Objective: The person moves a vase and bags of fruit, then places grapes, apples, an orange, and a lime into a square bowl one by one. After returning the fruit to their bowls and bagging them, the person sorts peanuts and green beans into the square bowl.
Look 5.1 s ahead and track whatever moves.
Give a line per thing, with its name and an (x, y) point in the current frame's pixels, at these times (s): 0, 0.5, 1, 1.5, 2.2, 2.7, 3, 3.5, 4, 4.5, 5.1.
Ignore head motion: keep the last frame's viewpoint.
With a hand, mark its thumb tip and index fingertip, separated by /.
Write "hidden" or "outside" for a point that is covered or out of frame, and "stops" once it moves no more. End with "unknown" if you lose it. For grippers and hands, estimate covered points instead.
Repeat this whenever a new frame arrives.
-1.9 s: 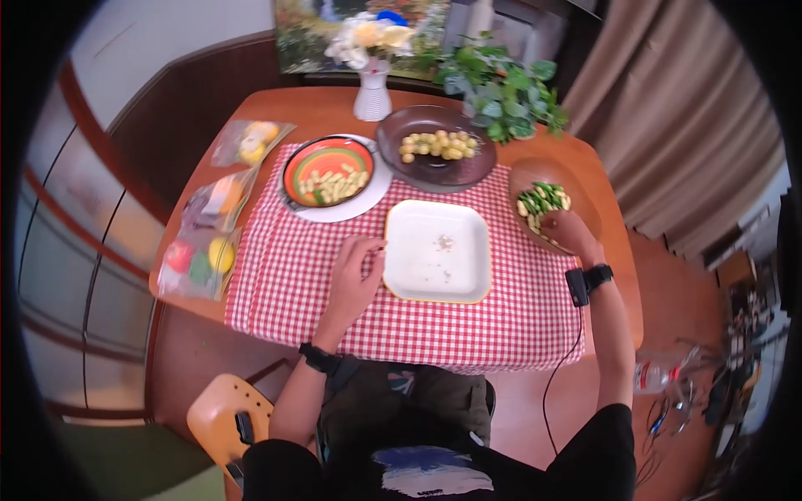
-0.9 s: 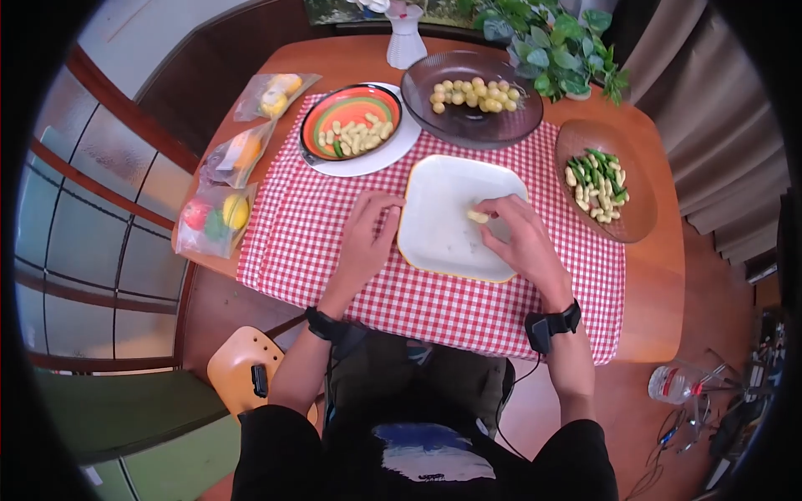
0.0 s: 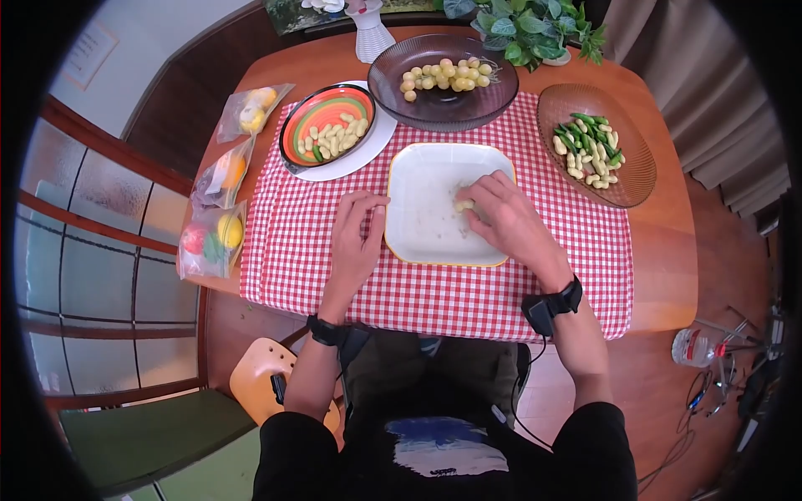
peanut in shell: (464, 205) (464, 202) (465, 203) (453, 204) (381, 175) hidden hidden hidden hidden hidden hidden
peanut in shell: hidden hidden hidden hidden hidden hidden hidden hidden (559, 139) (470, 208) (470, 207)
left hand: (380, 209)/(383, 201) (382, 211)/(384, 202) (383, 210)/(387, 201) (425, 218)/(427, 199) (378, 189)/(369, 178) (312, 167)/(303, 163) (358, 213)/(354, 203) (380, 224)/(378, 211) stops
right hand: (472, 218)/(465, 201) (471, 214)/(467, 198) (467, 214)/(468, 202) (459, 216)/(461, 201) (467, 201)/(469, 181) (496, 183)/(499, 170) (579, 177)/(582, 165) (581, 177)/(583, 172) (558, 150)/(560, 138) (479, 219)/(472, 204) (480, 216)/(475, 200)

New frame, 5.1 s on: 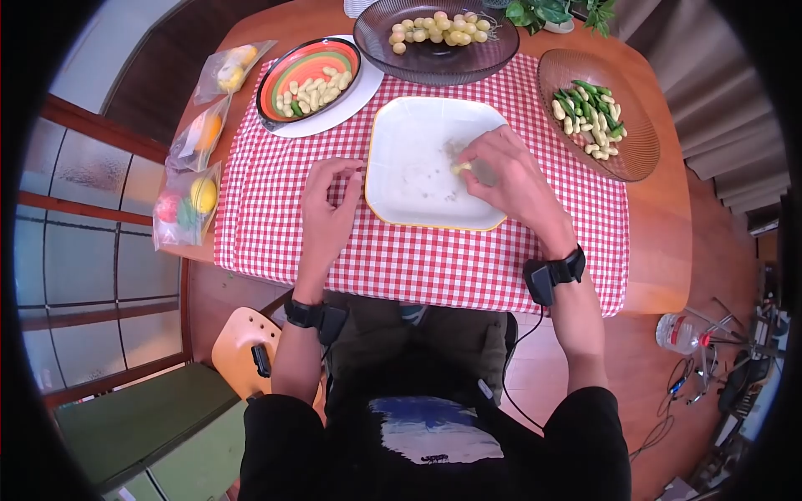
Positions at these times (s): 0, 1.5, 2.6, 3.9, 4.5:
right hand: (471, 176)/(467, 159) (459, 169)/(460, 154) (454, 174)/(457, 162) (451, 179)/(450, 159) (462, 179)/(469, 168)

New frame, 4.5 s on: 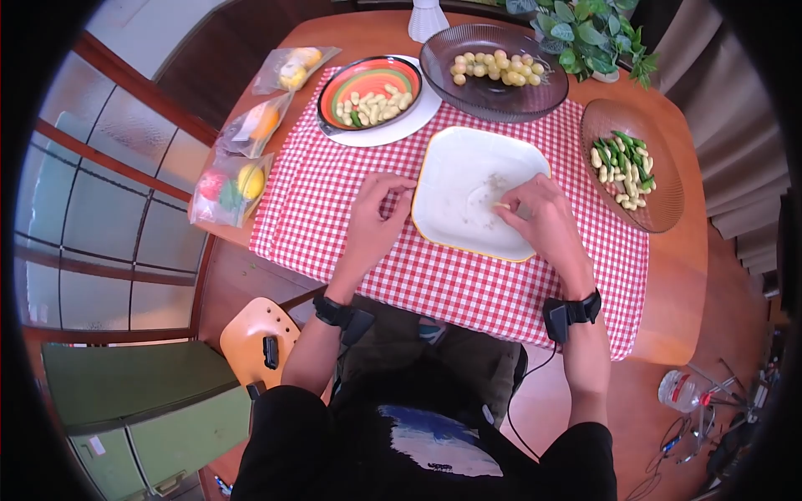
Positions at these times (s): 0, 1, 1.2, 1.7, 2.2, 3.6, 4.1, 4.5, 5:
peanut in shell: (501, 207) (379, 121) hidden hidden hidden hidden hidden hidden hidden
left hand: (406, 194)/(409, 184) (380, 130)/(371, 121) (363, 122)/(357, 115) (385, 148)/(388, 134) (407, 187)/(411, 175) (407, 185)/(411, 176) (406, 183)/(411, 173) (407, 182)/(411, 173) (412, 188)/(418, 177)
right hand: (502, 211)/(510, 202) (510, 194)/(515, 175) (511, 192)/(515, 176) (536, 182)/(540, 170) (635, 199)/(634, 191) (507, 217)/(506, 200) stops

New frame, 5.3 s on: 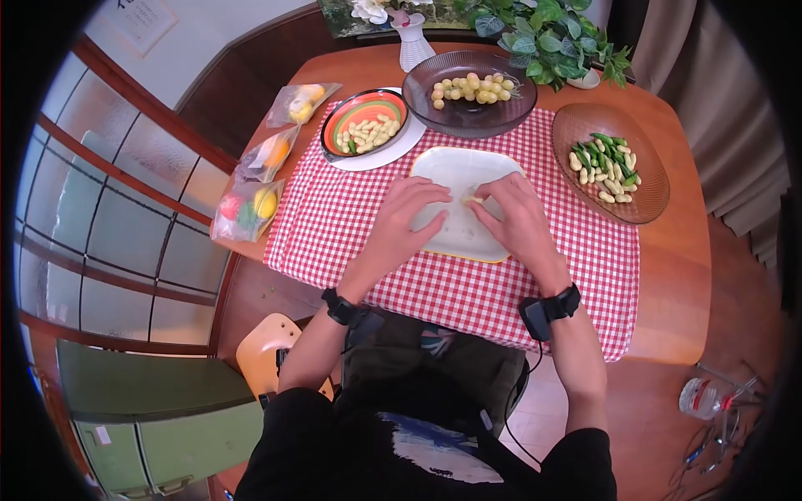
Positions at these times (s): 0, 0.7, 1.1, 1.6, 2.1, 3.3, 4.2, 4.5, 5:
peanut in shell: (472, 200) (405, 170) hidden hidden hidden hidden hidden hidden hidden
green bean pod: hidden hidden hidden hidden hidden (587, 143) (474, 208) (476, 208) (450, 193)
left hand: (441, 215)/(445, 197) (405, 184)/(397, 171) (361, 152)/(354, 144) (404, 218)/(404, 203) (401, 221)/(405, 207) (401, 218)/(404, 206) (399, 212)/(404, 205) (411, 217)/(415, 208) (436, 201)/(432, 190)
right hand: (474, 207)/(482, 197) (484, 193)/(490, 184) (484, 196)/(487, 189) (530, 177)/(535, 168) (588, 165)/(592, 160) (575, 155)/(577, 144) (478, 216)/(475, 204) (479, 215)/(479, 203) (468, 200)/(468, 186)

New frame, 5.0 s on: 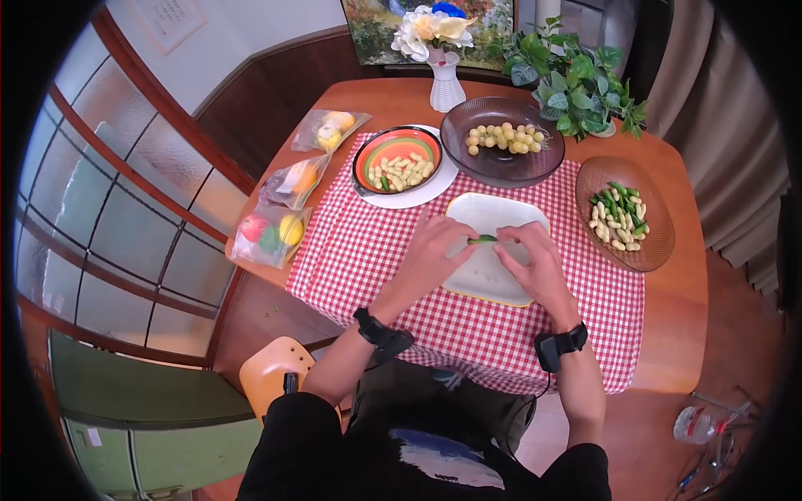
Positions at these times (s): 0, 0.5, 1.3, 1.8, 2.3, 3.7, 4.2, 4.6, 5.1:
green bean pod: (482, 239) (373, 150) stops
green bean pod: (385, 183) (385, 183) (380, 178) (395, 146) stops
left hand: (471, 247)/(468, 236) (384, 168)/(378, 167) (384, 181)/(374, 173) (367, 169)/(363, 160) (382, 174)/(382, 164) (418, 248)/(419, 239) stops
right hand: (502, 249)/(503, 235) (514, 235)/(517, 224) stops

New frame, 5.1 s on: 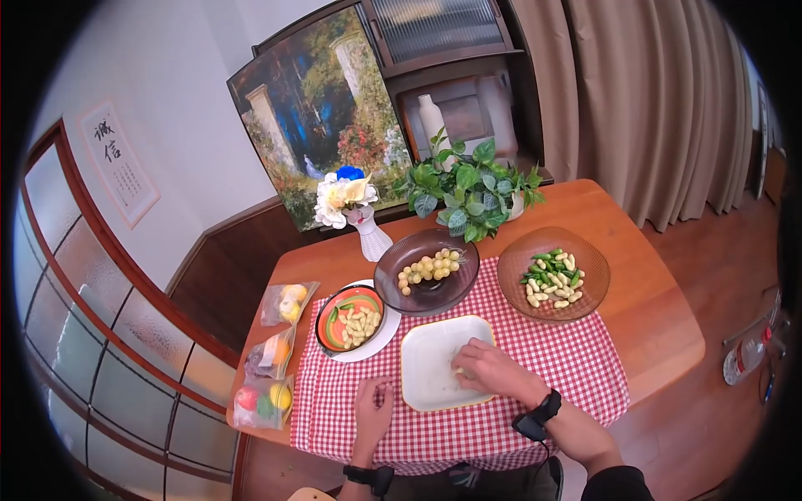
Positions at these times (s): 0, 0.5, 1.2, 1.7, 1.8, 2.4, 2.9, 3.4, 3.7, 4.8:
peanut in shell: (459, 371) (457, 370) (445, 369) (348, 339) (347, 341) hidden hidden hidden hidden hidden
green bean pod: hidden hidden hidden hidden hidden hidden hidden (525, 278) (455, 344) (450, 372)
left hand: (389, 386)/(388, 380) (408, 388)/(408, 381) (439, 381)/(434, 372) (352, 344)/(343, 339) (353, 347)/(344, 340) (398, 379)/(395, 371) stops
right hand: (459, 378)/(458, 369) (457, 378)/(457, 368) (450, 375)/(447, 363) (459, 356)/(457, 347) (461, 354)/(458, 345) (561, 289)/(562, 277) (569, 280)/(571, 275) (518, 294)/(524, 284) (446, 358)/(447, 348) (454, 380)/(450, 370)

